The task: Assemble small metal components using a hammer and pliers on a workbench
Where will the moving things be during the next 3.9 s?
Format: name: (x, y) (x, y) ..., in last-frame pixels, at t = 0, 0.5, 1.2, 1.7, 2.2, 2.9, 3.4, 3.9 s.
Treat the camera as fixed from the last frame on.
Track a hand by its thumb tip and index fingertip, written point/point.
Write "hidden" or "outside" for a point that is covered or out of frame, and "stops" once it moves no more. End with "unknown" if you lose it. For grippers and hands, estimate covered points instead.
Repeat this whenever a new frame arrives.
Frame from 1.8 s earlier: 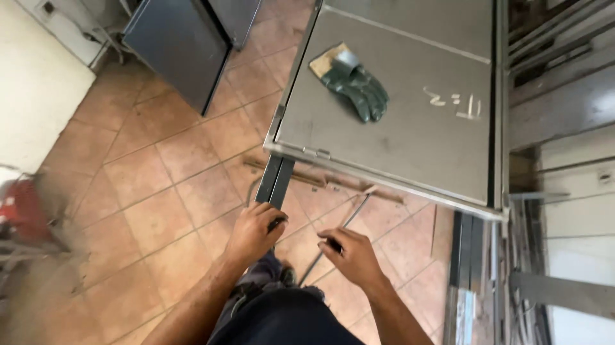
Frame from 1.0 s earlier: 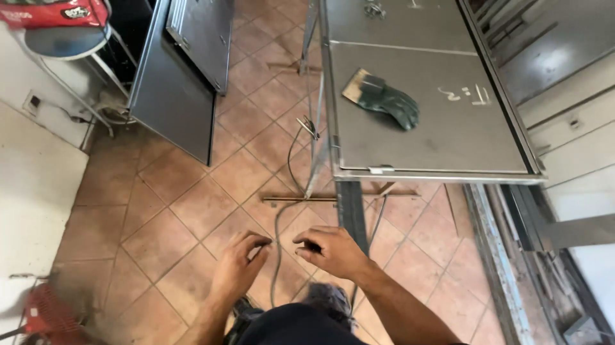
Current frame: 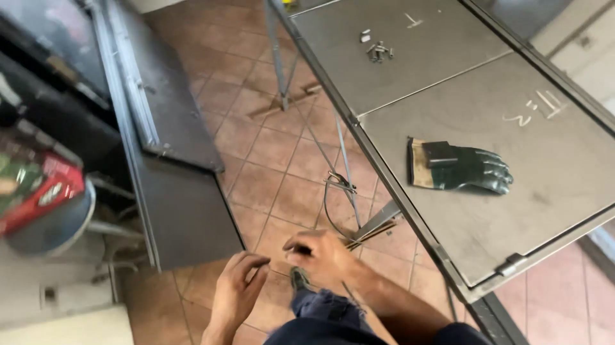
steel hinge half: (365, 36) (365, 36) (365, 36) (364, 36) (319, 61) (309, 291) outside outside
steel hinge half: (302, 250) (321, 135) (370, 54) (342, 73) (312, 92) (283, 331) outside hidden
steel hinge pin: hidden (369, 48) (369, 48) (370, 57) (346, 135) (288, 320) outside outside
left hand: (267, 264)/(270, 264) (274, 123)/(279, 125) (355, 45)/(369, 27) (355, 42)/(365, 34) (320, 61)/(331, 61) (312, 289)/(319, 298) outside outside
right hand: (290, 257)/(285, 251) (309, 132)/(310, 131) (362, 51)/(366, 49) (381, 42)/(383, 42) (319, 86)/(320, 88) (278, 331)/(296, 337) outside outside

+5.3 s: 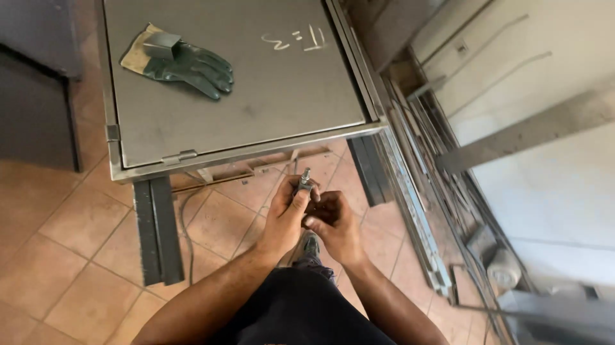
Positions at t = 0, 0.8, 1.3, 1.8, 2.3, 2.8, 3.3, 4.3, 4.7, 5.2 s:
steel hinge half: (304, 187) (313, 161) (324, 150) (304, 165) outside outside outside outside outside outside
steel hinge half: (320, 209) (361, 140) (350, 134) (320, 144) outside outside outside outside outside outside
steel hinge pin: (307, 175) (325, 154) (337, 143) (313, 155) outside outside hidden hidden hidden hidden
left hand: (303, 188)/(313, 184) (318, 166)/(318, 157) (328, 152)/(330, 146) (308, 169)/(309, 160) outside outside outside outside outside outside
right hand: (304, 221)/(315, 201) (367, 139)/(354, 136) (354, 132)/(347, 133) (323, 145)/(316, 142) outside outside outside outside outside outside

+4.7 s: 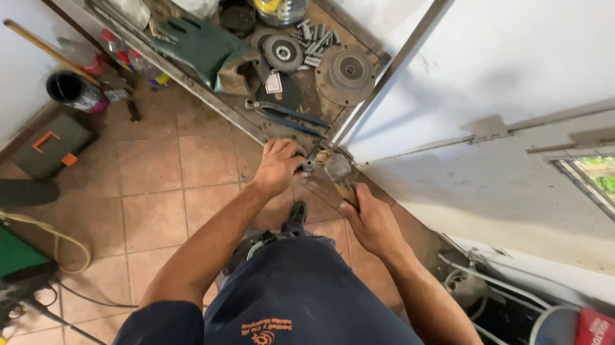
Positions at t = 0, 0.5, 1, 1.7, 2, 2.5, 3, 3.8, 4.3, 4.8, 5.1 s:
wooden-handled hammer: (345, 184) (331, 178) (331, 176) (340, 173) (332, 172) (330, 173) (329, 173) (313, 92) (336, 112) stops
steel hinge half: (303, 165) (304, 166) (303, 167) (302, 167) (301, 170) (303, 167) (301, 165) (272, 127) (155, 9) outside (159, 5)
steel hinge half: (308, 163) (309, 166) (308, 167) (310, 165) (306, 170) (308, 167) (306, 166) (278, 122) (163, 5) outside (166, 4)
white plastic bag of parts: (197, 5) (197, 5) (197, 5) (197, 5) (197, 5) (197, 5) (197, 5) (197, 5) (197, 5) outside outside
left hand: (305, 174)/(302, 164) (308, 174)/(306, 166) (308, 174)/(305, 163) (306, 176)/(305, 163) (307, 175)/(303, 165) (306, 176)/(304, 163) (306, 174)/(304, 162) (285, 133)/(280, 121) (168, 16)/(163, 3) outside (154, 11)/(154, 7)
right hand: (342, 205)/(351, 194) (328, 199)/(340, 195) (326, 198)/(339, 191) (329, 192)/(346, 186) (330, 194)/(344, 183) (325, 193)/(338, 190) (320, 191)/(333, 188) (306, 91)/(307, 76) outside outside outside

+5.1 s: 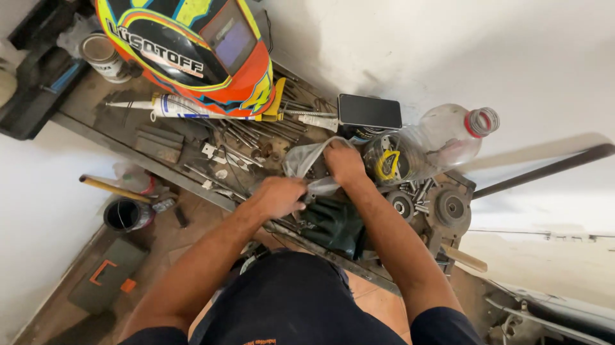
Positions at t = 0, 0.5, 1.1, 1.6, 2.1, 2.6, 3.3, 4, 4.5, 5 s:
steel hinge half: (306, 199) (309, 205) (306, 207) (358, 227) (356, 250) (425, 286) (439, 308) (437, 313) (441, 315) (444, 313)
steel hinge half: (312, 197) (315, 204) (311, 205) (365, 224) (362, 248) (430, 284) (445, 308) (442, 313) (445, 315) (449, 314)
small metal insert: hidden hidden (319, 173) (366, 199) (419, 227) (442, 279) (475, 304) (460, 323) stops
white plastic bag of parts: (315, 165) (319, 166) (316, 166) (316, 177) stops
left hand: (305, 207)/(299, 199) (308, 218)/(310, 204) (308, 219)/(305, 208) (361, 239)/(358, 229) (361, 262)/(359, 247) (430, 299)/(429, 282) (442, 316)/(445, 306) (440, 317)/(438, 309) (447, 319)/(440, 312) (443, 315)/(441, 312)
right hand: (326, 159)/(329, 155) (310, 173)/(319, 163) (312, 179)/(316, 169) (369, 201)/(370, 197) (420, 228)/(422, 220) (440, 282)/(444, 274) (473, 306)/(478, 301) (458, 327)/(460, 321) (459, 326)/(459, 320) (461, 333)/(457, 312)

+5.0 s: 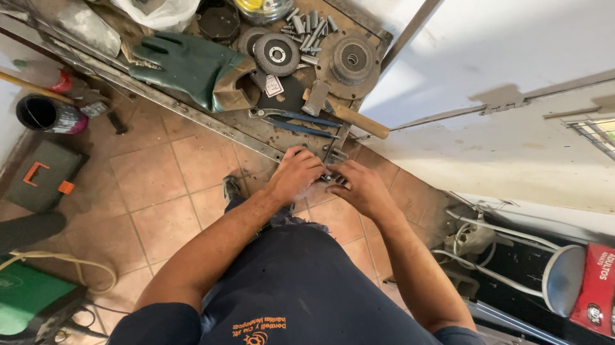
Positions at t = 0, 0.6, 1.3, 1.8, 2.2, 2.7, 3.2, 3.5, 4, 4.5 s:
wooden-handled hammer: (342, 111) (337, 106) (355, 193) (359, 189) (359, 185) (333, 116) (339, 127) stops
right hand: (330, 191)/(328, 169) (337, 118)/(347, 101) (346, 204)/(360, 191) (350, 201)/(364, 189) (352, 199)/(366, 187) (334, 131)/(342, 116) (324, 181)/(327, 172) (332, 154)/(333, 150) (326, 141)/(324, 139) (333, 183)/(331, 175)

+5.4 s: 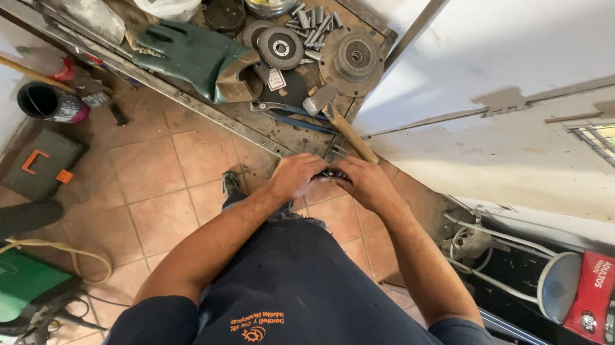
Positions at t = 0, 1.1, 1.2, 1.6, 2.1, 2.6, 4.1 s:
wooden-handled hammer: (339, 123) (360, 197) (357, 195) (366, 191) (360, 193) (324, 108) hidden
steel hinge half: (322, 174) (316, 176) (316, 176) (318, 176) (319, 176) (310, 151) outside
steel hinge half: (328, 173) (322, 175) (323, 174) (325, 173) (325, 174) (324, 161) outside
left hand: (326, 179)/(325, 170) (327, 180)/(325, 172) (327, 179)/(325, 171) (329, 177)/(326, 171) (331, 180)/(327, 171) (324, 157)/(319, 152) outside
right hand: (332, 181)/(333, 170) (358, 217)/(364, 199) (357, 214)/(363, 197) (363, 210)/(370, 193) (358, 211)/(366, 195) (332, 127)/(336, 106) outside

